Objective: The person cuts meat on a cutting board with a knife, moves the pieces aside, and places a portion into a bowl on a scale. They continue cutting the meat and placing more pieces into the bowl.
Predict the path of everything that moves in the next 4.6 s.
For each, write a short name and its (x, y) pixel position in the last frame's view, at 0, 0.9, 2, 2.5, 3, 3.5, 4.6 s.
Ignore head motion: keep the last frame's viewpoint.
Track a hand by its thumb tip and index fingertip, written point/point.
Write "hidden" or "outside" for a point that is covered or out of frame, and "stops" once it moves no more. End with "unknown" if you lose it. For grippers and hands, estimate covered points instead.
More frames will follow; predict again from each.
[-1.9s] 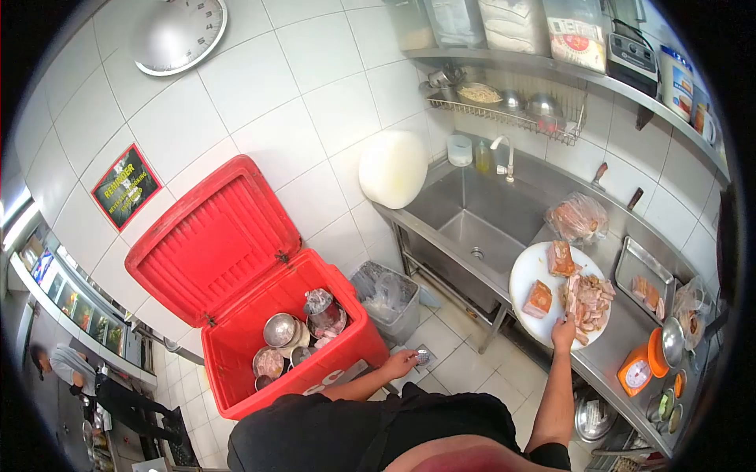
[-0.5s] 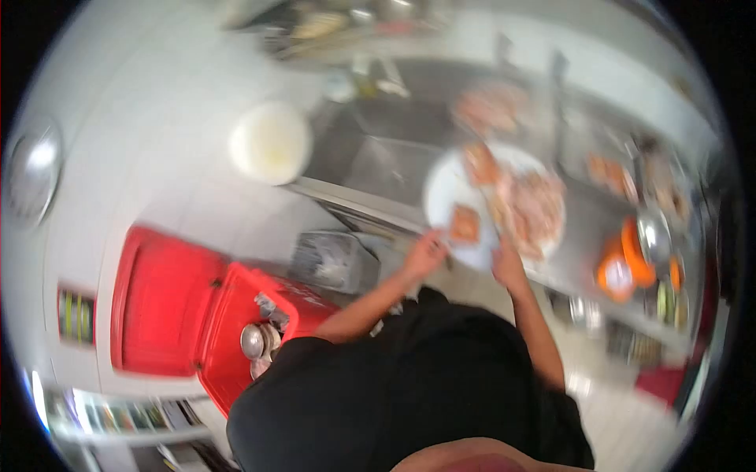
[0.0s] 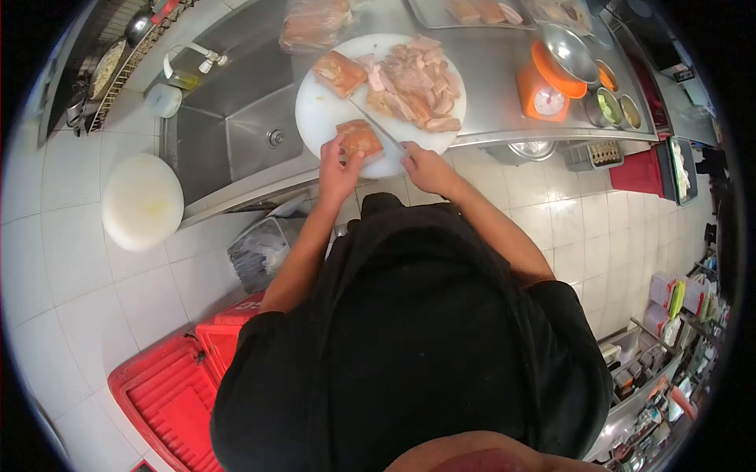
large kitchen knife with brown handle: (378, 126) (405, 140) (407, 140) (405, 139) (402, 137) (374, 119) (365, 113)
smaller block of pork belly: (359, 140) (366, 127) (363, 132) (364, 131) (362, 133) (366, 132) (368, 135)
left hand: (362, 154)/(343, 135) (372, 144)/(369, 133) (361, 162)/(353, 127) (365, 151)/(369, 131) (350, 155)/(347, 121) stops
right hand: (403, 161)/(402, 146) (419, 163)/(418, 157) (424, 160)/(425, 159) (418, 163)/(418, 149) (421, 158)/(424, 147) (402, 142)/(399, 129) (388, 126)/(388, 123)

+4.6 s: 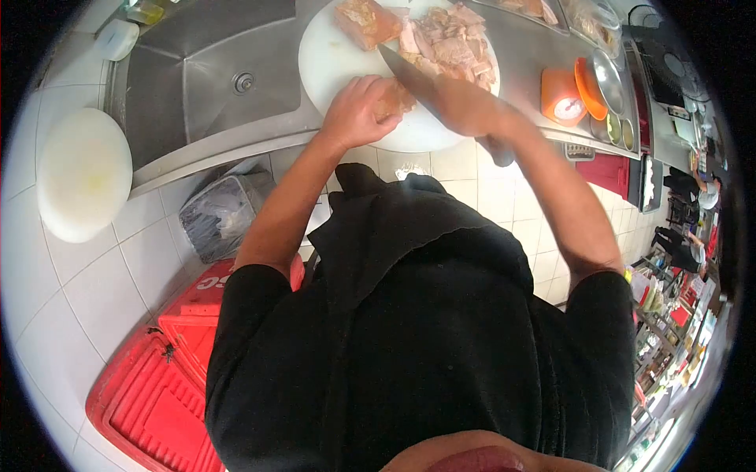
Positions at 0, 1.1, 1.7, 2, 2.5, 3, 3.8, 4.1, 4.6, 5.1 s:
large kitchen knife with brown handle: (413, 80) (395, 77) (429, 80) (471, 90) (440, 129) (396, 101) (426, 118) stops
smaller block of pork belly: (393, 100) (388, 100) (395, 103) (395, 106) (344, 100) (335, 104) (471, 107) (628, 85) (606, 81) (610, 90)
left hand: (395, 116)/(393, 82) (394, 113)/(389, 78) (395, 119)/(392, 83) (399, 125)/(394, 86) (339, 92)/(327, 82) (311, 95)/(326, 82) (472, 93)/(457, 68) (568, 95)/(552, 63) (497, 121)/(485, 102) (486, 119)/(469, 102)
right hand: (444, 105)/(438, 99) (423, 111)/(422, 99) (461, 116)/(454, 92) (487, 122)/(491, 112) (465, 167)/(466, 151) (425, 138)/(426, 123) (471, 130)/(490, 87) (630, 94)/(638, 90) (606, 84)/(608, 76) (611, 92)/(614, 90)

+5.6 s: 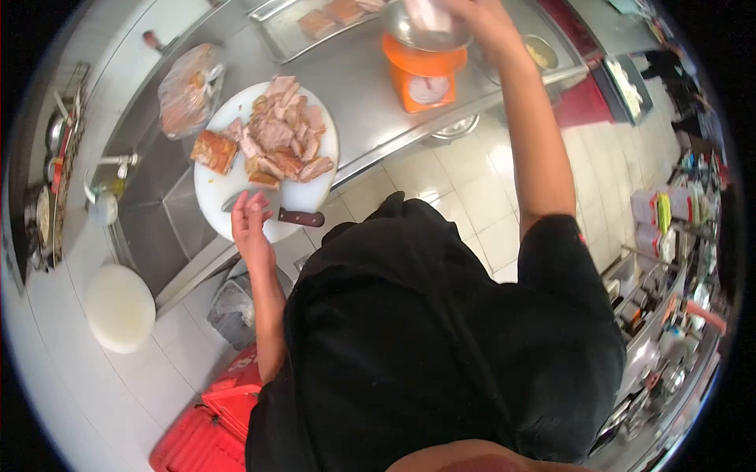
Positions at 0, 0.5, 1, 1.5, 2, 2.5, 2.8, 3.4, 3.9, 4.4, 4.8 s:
large kitchen knife with brown handle: (272, 210) (272, 210) (242, 206) (260, 202) (268, 192) (244, 206) (237, 206) (233, 205) (246, 199) (240, 196) (252, 203)
smaller block of pork belly: (428, 14) (241, 209) (212, 246) (223, 234) (231, 220) (233, 216) (232, 217) (230, 215) (225, 216) (214, 231) (202, 242)
left hand: (254, 202)/(245, 192) (253, 221)/(229, 199) (226, 248)/(208, 233) (245, 237)/(216, 217) (249, 235)/(220, 215) (252, 226)/(227, 207) (252, 225)/(227, 206) (252, 225)/(225, 206) (247, 226)/(221, 207) (218, 238)/(200, 224) (203, 238)/(200, 227)
right hand: outside (268, 180)/(251, 178) (243, 231)/(244, 231) (282, 223)/(276, 210) (276, 213)/(279, 199) (267, 227)/(268, 218) (256, 226)/(263, 221) (254, 229)/(253, 217) (261, 213)/(260, 203) (259, 219)/(252, 201) (217, 248)/(200, 232)

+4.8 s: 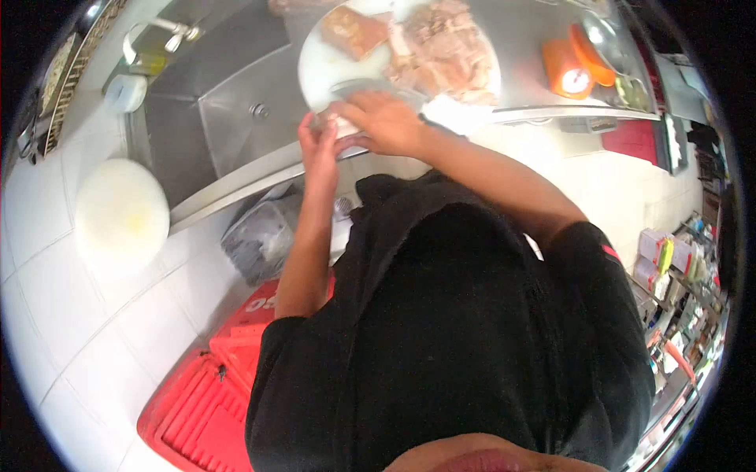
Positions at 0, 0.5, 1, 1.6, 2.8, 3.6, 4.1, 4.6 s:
large kitchen knife with brown handle: (369, 87) (369, 87) (369, 87) (407, 94) (394, 18) (429, 105) (415, 96) (396, 70)
smaller block of pork belly: (339, 125) (475, 4) outside outside outside outside outside hidden
larger block of pork belly: (353, 32) (353, 32) (353, 32) (353, 32) (355, 31) (370, 97) (372, 100) (372, 118)
left hand: (326, 123)/(311, 112) (330, 123)/(319, 112) (344, 141)/(337, 138) (320, 131)/(311, 130) (331, 20)/(320, 13) (339, 88)/(336, 84) (339, 98)/(336, 91) (356, 140)/(345, 137)
right hand: (351, 141)/(338, 112) outside outside (450, 112)/(449, 90) (424, 40)/(419, 33) (459, 124)/(454, 118) (444, 117)/(444, 107) (422, 95)/(423, 81)

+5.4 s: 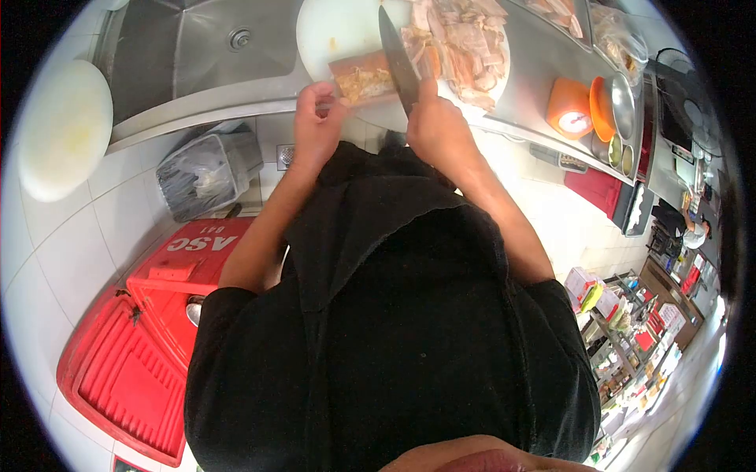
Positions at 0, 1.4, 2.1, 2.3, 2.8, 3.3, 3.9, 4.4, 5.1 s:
large kitchen knife with brown handle: (402, 68) (487, 99) (460, 76) (437, 61) (424, 57) (438, 58) (421, 57) (423, 71) (434, 81)
larger block of pork belly: (364, 78) (424, 51) (441, 69) (421, 63) (393, 65) (396, 61) (399, 76) (408, 80) (416, 89)
left hand: (344, 102)/(330, 88) (342, 31)/(336, 32) (385, 88)/(386, 44) (397, 88)/(399, 48) (391, 85)/(391, 52) (396, 81)/(396, 47) (396, 93)/(397, 60) (400, 100)/(405, 65) (394, 98)/(403, 65)
right hand: (422, 115)/(428, 101) (491, 135)/(493, 131) (474, 120)/(475, 107) (459, 103)/(458, 83) (456, 77)/(443, 62) (451, 52)/(453, 55) (438, 81)/(423, 70) (450, 106)/(435, 81) (449, 121)/(445, 121)

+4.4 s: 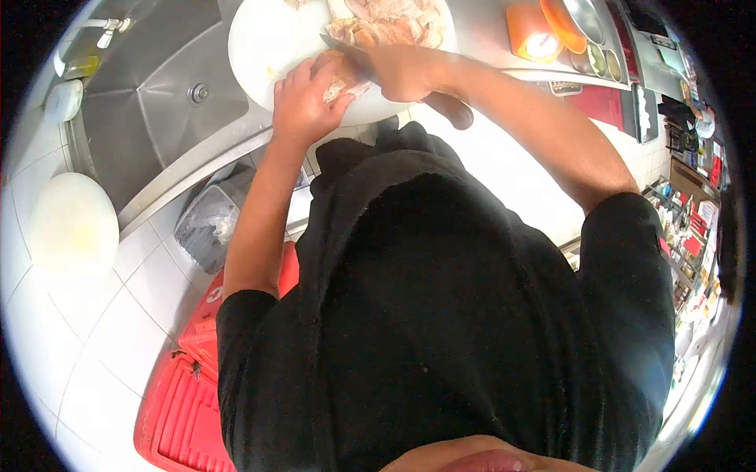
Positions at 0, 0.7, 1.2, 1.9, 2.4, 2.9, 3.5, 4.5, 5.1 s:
large kitchen knife with brown handle: (358, 59) (369, 65) (345, 53) (335, 47) (359, 52) (358, 35) (322, 47) (326, 52) (318, 51)
larger block of pork belly: (340, 77) (341, 76) (326, 67) (329, 67) (325, 68) (318, 72) (303, 80) stops
pile of sliced meat: (390, 24) (390, 24) (390, 24) (390, 24) (390, 24) outside (381, 9) stops
left hand: (349, 95)/(338, 61) (344, 95)/(337, 62) (333, 87)/(322, 55) (329, 83)/(317, 51) (331, 91)/(319, 57) (322, 93)/(298, 55) (305, 109)/(271, 74) stops
right hand: (397, 81)/(375, 62) (401, 96)/(400, 96) (383, 85)/(370, 64) (380, 80)/(363, 37) (400, 72)/(385, 48) (390, 46)/(381, 29) (357, 81)/(365, 67) (365, 91)/(366, 79) (349, 88)/(357, 73)

